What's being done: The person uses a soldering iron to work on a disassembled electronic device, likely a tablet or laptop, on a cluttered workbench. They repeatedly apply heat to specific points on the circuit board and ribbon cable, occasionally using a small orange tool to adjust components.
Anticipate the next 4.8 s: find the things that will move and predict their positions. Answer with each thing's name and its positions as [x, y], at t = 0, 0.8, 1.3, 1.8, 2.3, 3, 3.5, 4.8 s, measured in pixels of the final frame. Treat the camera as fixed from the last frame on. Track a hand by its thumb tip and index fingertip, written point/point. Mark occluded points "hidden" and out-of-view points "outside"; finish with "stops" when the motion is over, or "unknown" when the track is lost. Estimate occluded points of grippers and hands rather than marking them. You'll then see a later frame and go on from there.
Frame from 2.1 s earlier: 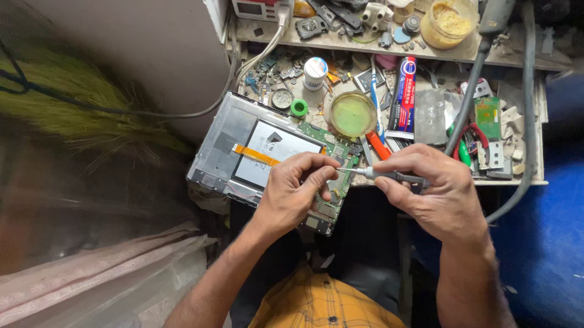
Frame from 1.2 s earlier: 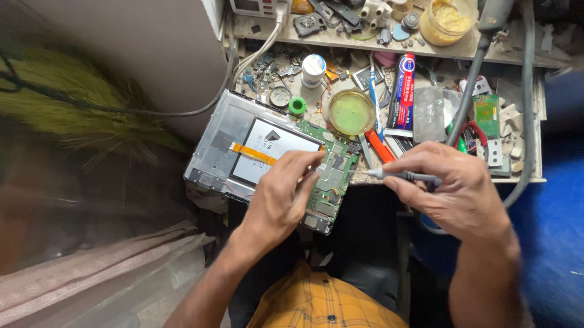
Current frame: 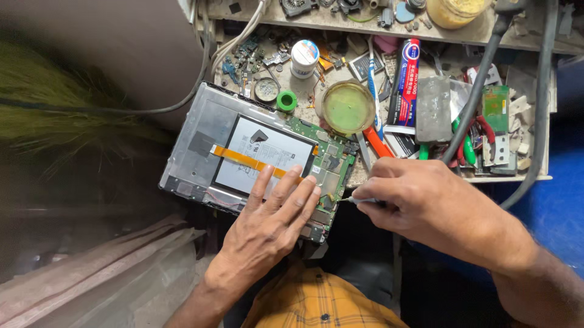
right hand: [367, 215]/[362, 198] [346, 211]/[345, 193] [340, 211]/[340, 181] [339, 208]/[334, 184] [338, 208]/[341, 186] [339, 198]/[340, 180] [341, 204]/[338, 177] [371, 208]/[361, 195]

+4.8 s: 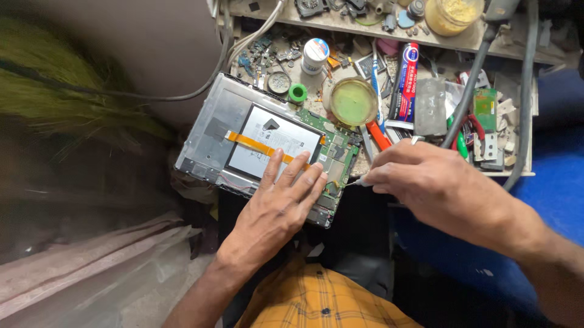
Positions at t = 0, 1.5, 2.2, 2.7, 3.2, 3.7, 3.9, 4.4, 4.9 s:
grey precision screwdriver: [367, 181] [354, 181] hidden hidden hidden [423, 149] [427, 160] [438, 153] [430, 129]
left hand: [303, 203]/[323, 174] [305, 203]/[324, 172] [301, 203]/[322, 172] [304, 203]/[323, 172] [301, 203]/[321, 172] [299, 202]/[321, 173] [298, 203]/[322, 172] [292, 237]/[287, 198] [290, 248]/[274, 199]
right hand: [381, 193]/[372, 180] [353, 197]/[355, 171] [350, 193]/[344, 163] [347, 193]/[341, 158] [342, 194]/[340, 163] [413, 162]/[417, 145] [424, 169]/[427, 152] [433, 161]/[438, 145] [421, 136]/[428, 122]

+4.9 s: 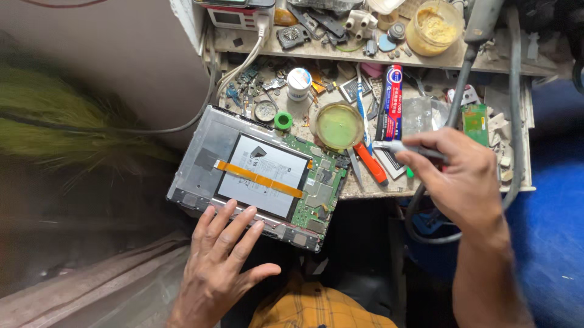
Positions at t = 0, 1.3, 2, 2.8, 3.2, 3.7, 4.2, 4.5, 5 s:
grey precision screwdriver: [409, 149] [388, 131] [390, 141] [370, 165] [370, 168] [367, 171] [394, 174] [399, 182] [364, 196]
left hand: [279, 273]/[259, 225] [274, 272]/[250, 222] [277, 216]/[271, 200] [321, 180]/[325, 170] [317, 181]/[322, 173] [317, 182]/[321, 174] [274, 185]/[288, 188] [272, 197]/[277, 185] [289, 200]/[302, 193]
right hand: [400, 156]/[406, 141] [387, 138]/[384, 124] [398, 138]/[390, 131] [372, 170]/[366, 158] [372, 173]/[369, 160] [369, 181]/[367, 164] [394, 178]/[393, 165] [399, 193]/[403, 176] [369, 206]/[369, 191]

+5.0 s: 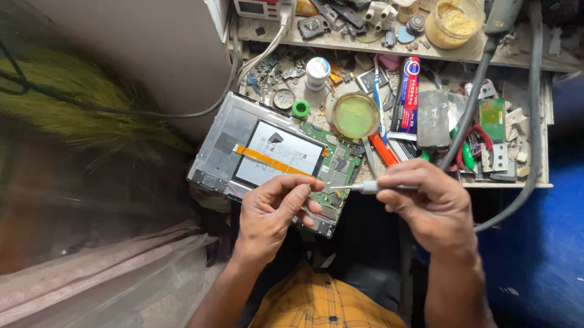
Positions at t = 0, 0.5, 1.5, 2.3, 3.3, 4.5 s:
grey precision screwdriver: [378, 187] [356, 186] [371, 182] [366, 187] [453, 178] [437, 180]
left hand: [303, 189]/[315, 183] [307, 190]/[315, 183] [309, 190]/[312, 179] [316, 195]/[318, 182] [267, 193]/[272, 188] [298, 192]/[304, 182]
right hand: [383, 197]/[383, 182] [360, 198]/[361, 184] [375, 192]/[373, 177] [370, 196]/[367, 182] [454, 187]/[460, 170] [442, 188]/[444, 172]

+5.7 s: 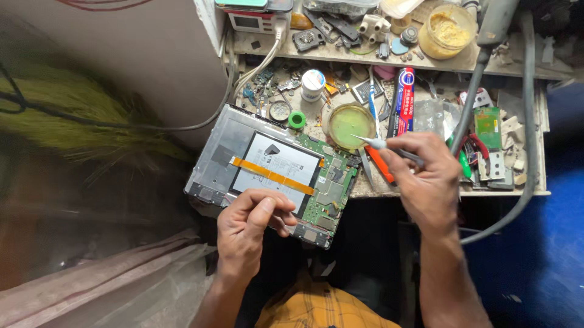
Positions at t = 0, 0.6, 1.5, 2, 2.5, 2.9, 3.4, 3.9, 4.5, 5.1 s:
grey precision screwdriver: [388, 148] [379, 139] [426, 149] [456, 158] [494, 175] [509, 197] [477, 184] [441, 175] [433, 164] [437, 169]
left hand: [268, 202]/[281, 204] [260, 201]/[270, 199] [278, 205]/[278, 195] [347, 140]/[339, 138] [290, 139]/[289, 130] [195, 235]/[202, 241] [201, 237]/[206, 245] [204, 236]/[208, 241] [207, 234]/[211, 240] [211, 234]/[214, 240]
right hand: [384, 152]/[391, 142] [372, 143]/[379, 134] [433, 152]/[434, 131] [473, 167]/[473, 155] [503, 186]/[509, 170] [544, 206]/[517, 197] [488, 196]/[485, 184] [440, 179]/[443, 165] [425, 170]/[437, 160] [432, 175]/[443, 163]

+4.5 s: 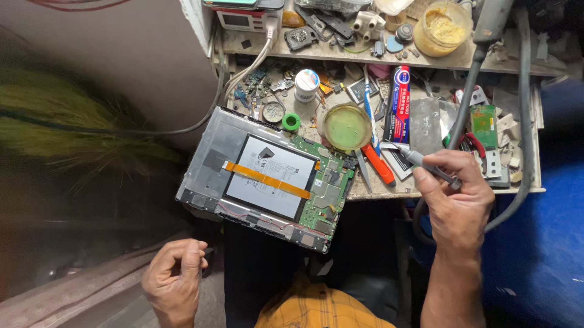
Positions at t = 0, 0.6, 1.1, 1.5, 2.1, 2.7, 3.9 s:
grey precision screwdriver: [425, 165] [429, 169] [426, 171] [422, 169] [402, 154] [397, 152] [413, 180]
left hand: [196, 242]/[201, 248] [200, 242]/[203, 248] [208, 239]/[212, 245] [210, 239]/[213, 243] [209, 238]/[212, 245] [211, 238]/[214, 245] [217, 242]/[219, 248]
right hand: [417, 171]/[429, 161] [424, 175]/[435, 163] [419, 181]/[433, 167] [414, 174]/[425, 161] [400, 158]/[403, 145] [398, 154]/[397, 143] [415, 180]/[419, 170]

